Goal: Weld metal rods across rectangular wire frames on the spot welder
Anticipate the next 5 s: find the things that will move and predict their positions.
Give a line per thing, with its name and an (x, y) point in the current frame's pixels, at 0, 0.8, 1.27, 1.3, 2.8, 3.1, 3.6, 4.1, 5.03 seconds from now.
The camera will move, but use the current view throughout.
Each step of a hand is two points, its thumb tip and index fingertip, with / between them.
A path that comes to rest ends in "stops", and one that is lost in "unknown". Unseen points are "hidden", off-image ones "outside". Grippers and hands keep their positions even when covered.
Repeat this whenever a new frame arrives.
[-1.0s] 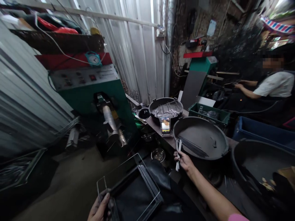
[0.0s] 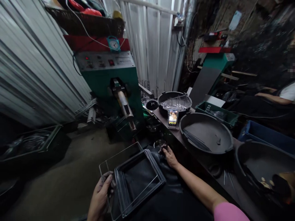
rectangular wire frame: (129, 179) (130, 162) (138, 153) (137, 152) (140, 143) (139, 144) (138, 142) (130, 126) (127, 122)
bunch of thin metal rods: (165, 147) (165, 147) (140, 173) (139, 176) (136, 163) (137, 163) (136, 163) (141, 129) (159, 136)
left hand: (114, 176)/(113, 174) (116, 158)/(115, 157) (124, 149)/(124, 148) (124, 149)/(125, 148) (126, 142)/(127, 142) (127, 142)/(127, 142) (127, 141)/(127, 141) (119, 123)/(119, 124) (118, 119)/(116, 121)
right hand: (163, 149)/(162, 148) (164, 149)/(164, 146) (148, 170)/(140, 159) (148, 171)/(139, 160) (146, 161)/(140, 155) (147, 162)/(140, 155) (146, 162)/(139, 153) (144, 131)/(146, 131) (156, 138)/(158, 136)

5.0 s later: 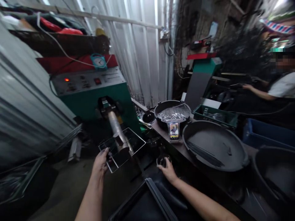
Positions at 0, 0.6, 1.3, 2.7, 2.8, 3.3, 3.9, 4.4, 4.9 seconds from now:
rectangular wire frame: (122, 149) (127, 187) (121, 208) (128, 205) (128, 204) (127, 199) (120, 198) (119, 167) (117, 157)
bunch of thin metal rods: (163, 159) (167, 165) (165, 172) outside outside (139, 215) (139, 213) (139, 151) (136, 145)
left hand: (111, 148)/(109, 151) (110, 186)/(109, 184) (98, 213)/(99, 208) (103, 203)/(106, 200) (104, 202)/(107, 199) (104, 197)/(107, 194) (101, 194)/(103, 191) (101, 166)/(102, 166) (100, 156)/(100, 157)
right hand: (159, 164)/(161, 160) (165, 162)/(164, 162) (165, 178)/(160, 173) (158, 219)/(145, 207) (157, 218)/(145, 206) (156, 211)/(145, 200) (154, 205)/(143, 188) (134, 154)/(136, 155) (129, 150)/(130, 150)

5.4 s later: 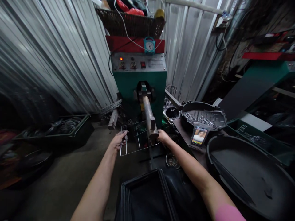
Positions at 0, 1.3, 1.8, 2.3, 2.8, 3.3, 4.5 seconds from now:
rectangular wire frame: (140, 137) (139, 159) (136, 145) hidden hidden hidden hidden
rectangular wire frame: hidden hidden hidden hidden hidden (153, 214) (163, 184)
bunch of thin metal rods: (158, 133) (181, 179) (184, 180) (185, 172) (180, 188) (180, 188) outside
left hand: (128, 131)/(127, 133) (130, 147)/(131, 147) (132, 147)/(130, 148) (138, 187)/(141, 179) (130, 191)/(127, 186) (129, 194)/(130, 190) (143, 157)/(141, 163)
right hand: (151, 135)/(153, 136) (179, 174)/(178, 173) (181, 176)/(181, 175) (183, 175)/(181, 173) (179, 193)/(176, 187) (179, 192)/(176, 185) outside/(147, 205)

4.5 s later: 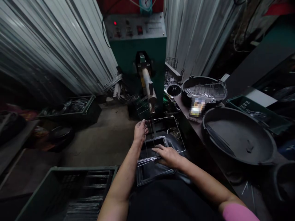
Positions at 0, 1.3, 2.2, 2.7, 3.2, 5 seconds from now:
rectangular wire frame: (162, 138) (168, 134) (170, 127) (168, 126) (159, 107) (154, 106)
bunch of thin metal rods: (149, 160) (151, 153) (152, 146) (158, 143) (163, 115) (181, 127)
left hand: (145, 119)/(144, 124) (156, 124)/(153, 119) unknown
right hand: (157, 163)/(150, 150) (161, 156)/(154, 145) (160, 150)/(155, 140) (167, 145)/(163, 140) (165, 118)/(166, 118) (179, 128)/(177, 129)

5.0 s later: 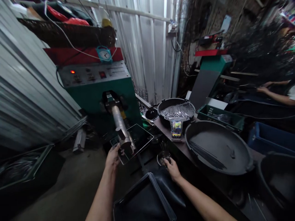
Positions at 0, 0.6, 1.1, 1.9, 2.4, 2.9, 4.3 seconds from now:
rectangular wire frame: (131, 143) (129, 167) (133, 174) (127, 216) (127, 203) (137, 188) (137, 176)
bunch of thin metal rods: (167, 156) (167, 149) (169, 161) (173, 170) (159, 182) outside (135, 215)
left hand: (122, 144)/(119, 146) (117, 168)/(116, 170) (118, 176)/(117, 173) (105, 219)/(107, 208) (106, 205)/(107, 199) (117, 190)/(119, 186) (123, 180)/(123, 176)
right hand: (165, 160)/(163, 160) (166, 147)/(163, 150) (168, 167)/(166, 164) (170, 172)/(167, 169) (162, 187)/(157, 179) (155, 216)/(138, 203) (150, 209)/(140, 194)

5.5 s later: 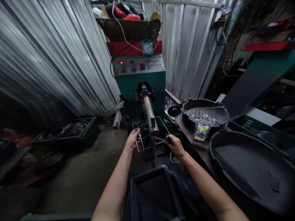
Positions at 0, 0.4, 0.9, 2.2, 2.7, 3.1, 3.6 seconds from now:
rectangular wire frame: (151, 133) (150, 132) (146, 150) (140, 178) (141, 181) (141, 183) (144, 181)
bunch of thin metal rods: (162, 140) (161, 139) (184, 157) (184, 168) (173, 183) (159, 214) (153, 205)
left hand: (141, 129)/(139, 130) (141, 129)/(140, 130) (137, 147)/(135, 147) (128, 174)/(126, 171) (125, 177)/(125, 173) (127, 175)/(127, 172) (129, 173)/(130, 171)
right hand: (164, 141)/(166, 141) (163, 140)/(165, 139) (183, 158)/(182, 158) (181, 170)/(179, 166) (174, 190)/(169, 175) (170, 213)/(158, 188) (167, 209)/(158, 190)

